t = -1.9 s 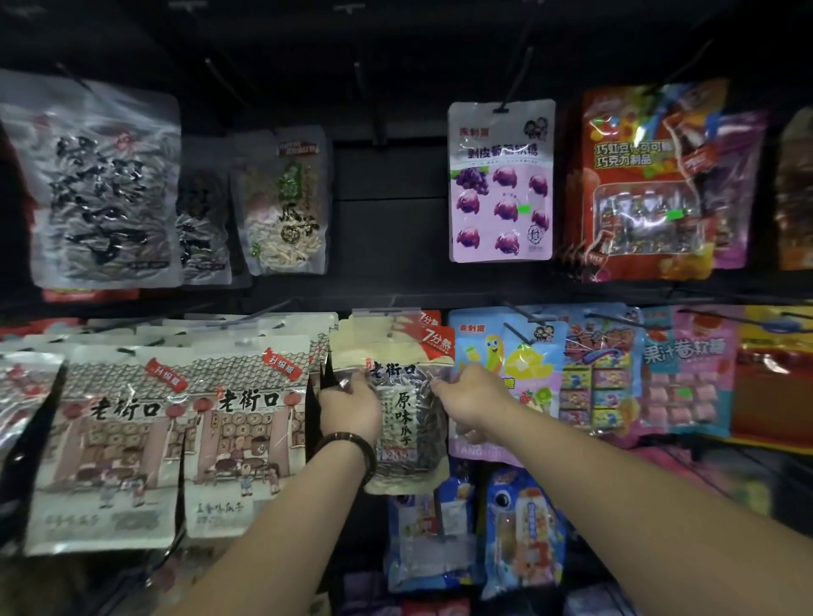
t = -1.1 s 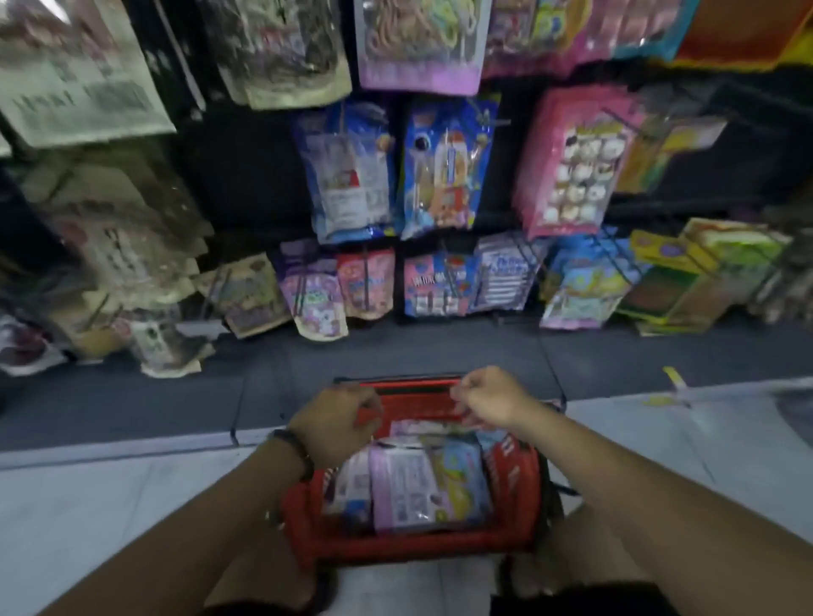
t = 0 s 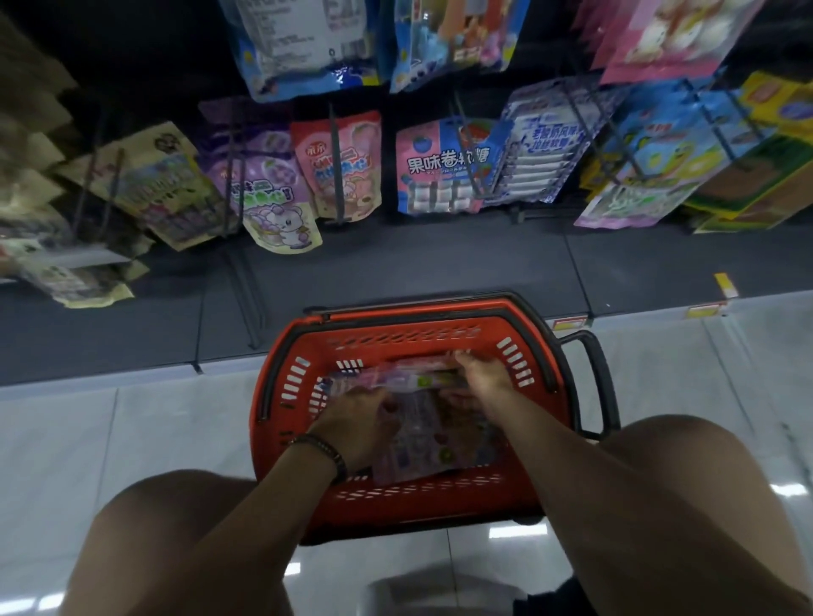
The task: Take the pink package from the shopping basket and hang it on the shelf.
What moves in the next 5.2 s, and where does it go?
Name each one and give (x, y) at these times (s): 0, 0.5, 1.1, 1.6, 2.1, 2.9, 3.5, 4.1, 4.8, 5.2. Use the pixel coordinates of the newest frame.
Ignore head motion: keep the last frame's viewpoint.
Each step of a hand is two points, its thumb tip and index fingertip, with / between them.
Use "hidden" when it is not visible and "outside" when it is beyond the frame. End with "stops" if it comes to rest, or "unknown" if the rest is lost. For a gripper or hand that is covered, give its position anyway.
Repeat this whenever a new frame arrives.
pink and blue marshmallow bag: (417, 377) (447, 396) (468, 327) (512, 210) (475, 164) outside outside outside outside outside
pink and blue marshmallow bag: (429, 438) (448, 473) stops
left hand: (399, 413)/(396, 405) (377, 411)/(371, 399) (436, 398)/(438, 366) (645, 434)/(506, 248) (493, 50)/(516, 61) unknown
right hand: (447, 344)/(453, 367) (468, 382)/(494, 382) (537, 361)/(554, 334) (650, 244)/(646, 218) outside unknown

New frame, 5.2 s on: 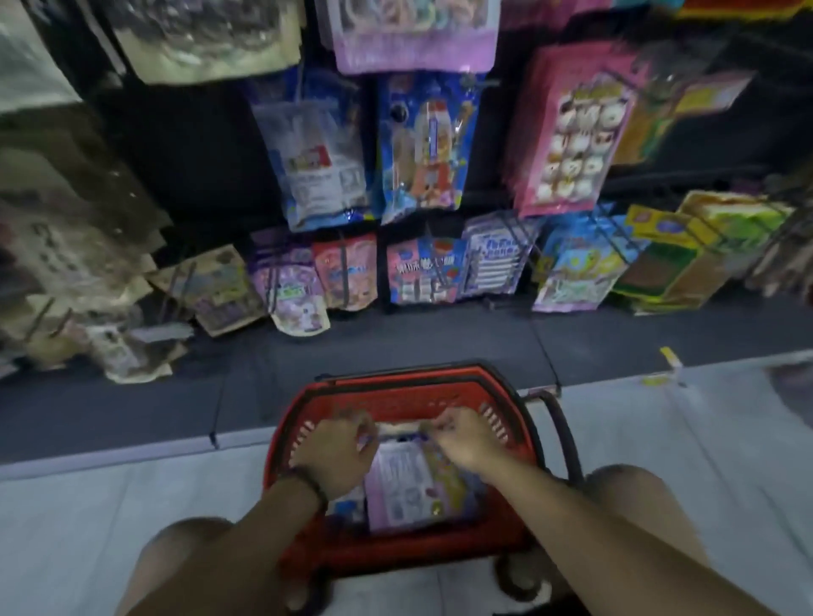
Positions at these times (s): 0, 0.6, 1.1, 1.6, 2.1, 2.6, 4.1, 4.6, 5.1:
pink and blue marshmallow bag with green sticker: hidden (419, 439) (441, 430) (404, 437) (407, 443) (408, 465) outside outside outside
pink and blue marshmallow bag: (423, 485) (402, 464) (415, 477) stops
left hand: (373, 440)/(370, 441) (376, 430)/(370, 435) (363, 430)/(362, 429) (373, 452)/(369, 431) (412, 491)/(379, 438) (381, 459)/(390, 455) outside outside outside
right hand: (430, 438)/(431, 443) (409, 432)/(414, 435) (427, 435)/(443, 442) (437, 444)/(471, 443) (428, 454)/(424, 444) (440, 434)/(438, 436) outside outside outside

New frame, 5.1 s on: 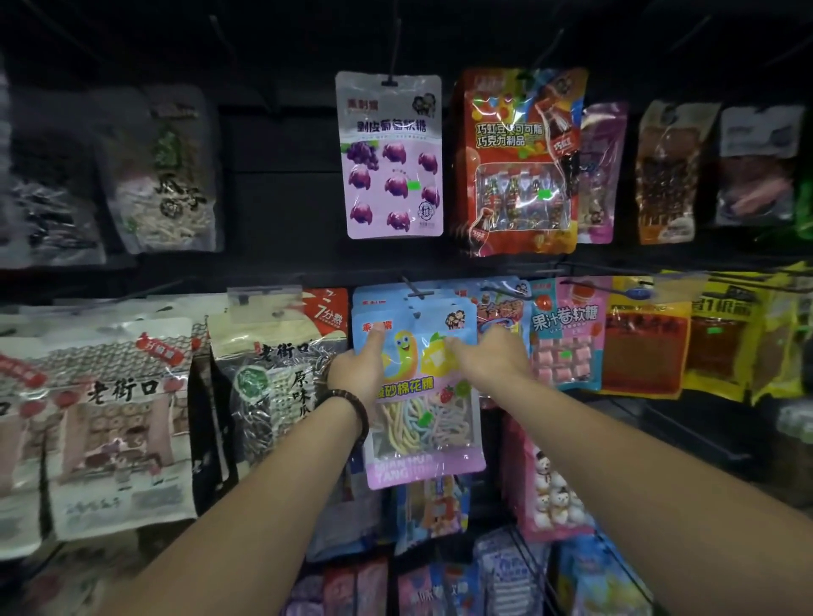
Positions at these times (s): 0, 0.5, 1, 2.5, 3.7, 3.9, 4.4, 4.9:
pink and blue marshmallow bag: outside outside outside outside outside outside outside (430, 435)
left hand: (373, 323)/(374, 355) (402, 558)/(388, 525) outside outside outside outside outside (392, 365)/(398, 381)
right hand: (447, 335)/(477, 357) (488, 557)/(503, 542) outside outside outside outside (498, 594)/(494, 592) (446, 345)/(467, 369)

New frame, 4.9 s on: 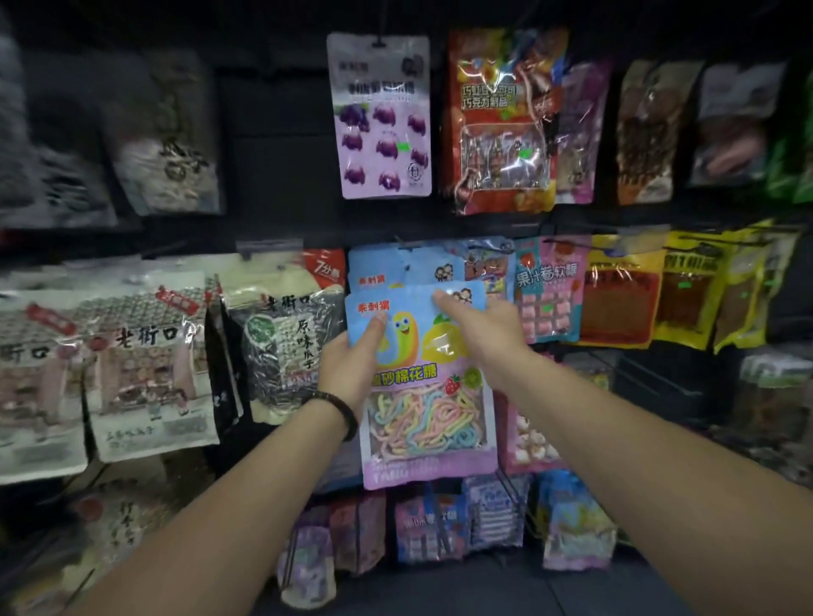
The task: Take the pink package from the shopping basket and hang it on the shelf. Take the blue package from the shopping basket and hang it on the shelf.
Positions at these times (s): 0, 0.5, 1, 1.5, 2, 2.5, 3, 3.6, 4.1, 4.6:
pink and blue marshmallow bag: (423, 385) (417, 351) (414, 351) (407, 333) stops
left hand: (384, 309)/(390, 326) (375, 269)/(383, 298) (372, 280)/(378, 310) (384, 423)/(371, 410) outside outside outside outside outside outside
right hand: (432, 291)/(451, 315) (423, 258)/(448, 286) (433, 274)/(458, 294) (454, 413)/(470, 404) outside outside outside outside outside outside

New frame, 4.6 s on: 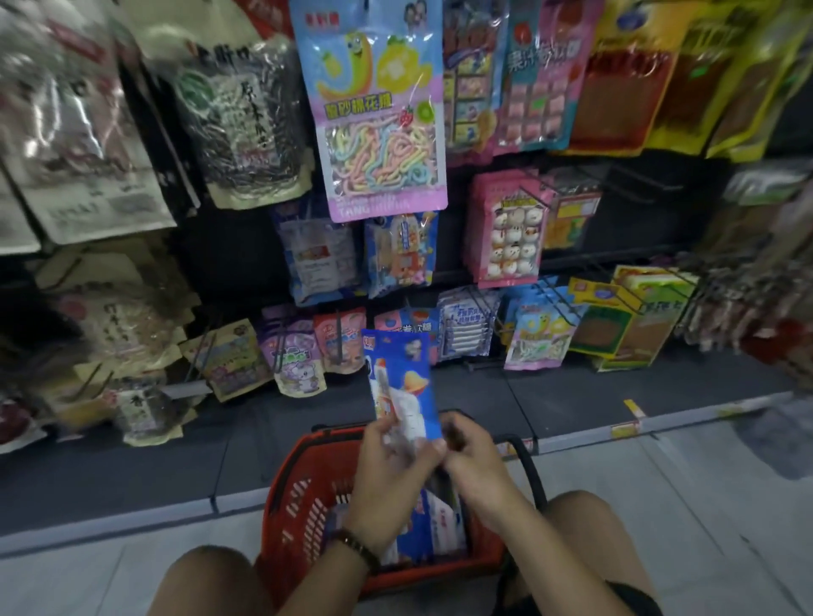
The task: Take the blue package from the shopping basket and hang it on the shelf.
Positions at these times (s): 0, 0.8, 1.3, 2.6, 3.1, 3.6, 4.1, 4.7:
blue candy machine package: (404, 396) (394, 404) (405, 338) (424, 260) (421, 253) (412, 262) stops
blue candy machine package: (406, 536) (406, 536) (406, 536) (406, 536) (406, 536) (406, 536) (376, 503) (364, 487)
left hand: (441, 448)/(408, 426) (367, 388)/(370, 381) (388, 333)/(383, 320) (390, 228)/(378, 255) (386, 250)/(379, 271) (377, 414)/(372, 421) (366, 475)/(366, 484) (363, 468)/(360, 475)
right hand: (417, 442)/(417, 423) (438, 378)/(430, 379) (441, 323)/(435, 323) (443, 278)/(453, 258) (435, 301)/(466, 270) (413, 391)/(413, 385) (421, 522)/(423, 524) (396, 494)/(393, 499)

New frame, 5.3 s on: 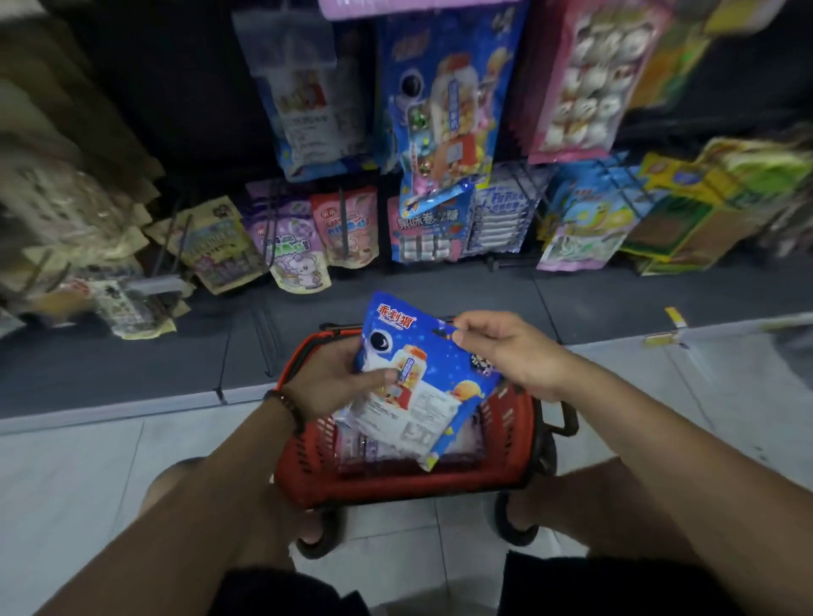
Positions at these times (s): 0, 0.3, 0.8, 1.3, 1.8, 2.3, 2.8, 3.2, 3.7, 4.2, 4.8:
blue candy machine package: (413, 381) (423, 366) (427, 360) (398, 323) (429, 319) (441, 286) (453, 185) (456, 156) (445, 148) (445, 134) (454, 148)
left hand: (390, 377)/(395, 354) (409, 346)/(407, 327) (396, 331)/(385, 320) (404, 307)/(406, 309) (389, 303)/(388, 289) (414, 258)/(412, 248) (424, 136)/(414, 151) (425, 109)/(420, 125) (422, 94)/(416, 100) (420, 131)/(389, 117) (365, 409)/(367, 406)
right hand: (452, 333)/(453, 349) (470, 377)/(467, 354) (471, 365)/(462, 349) (453, 339)/(466, 296) (484, 300)/(474, 284) (504, 242)/(493, 247) (517, 127)/(509, 128) (519, 106)/(530, 79) (498, 129)/(528, 82) (507, 191)/(537, 154) (441, 415)/(450, 422)

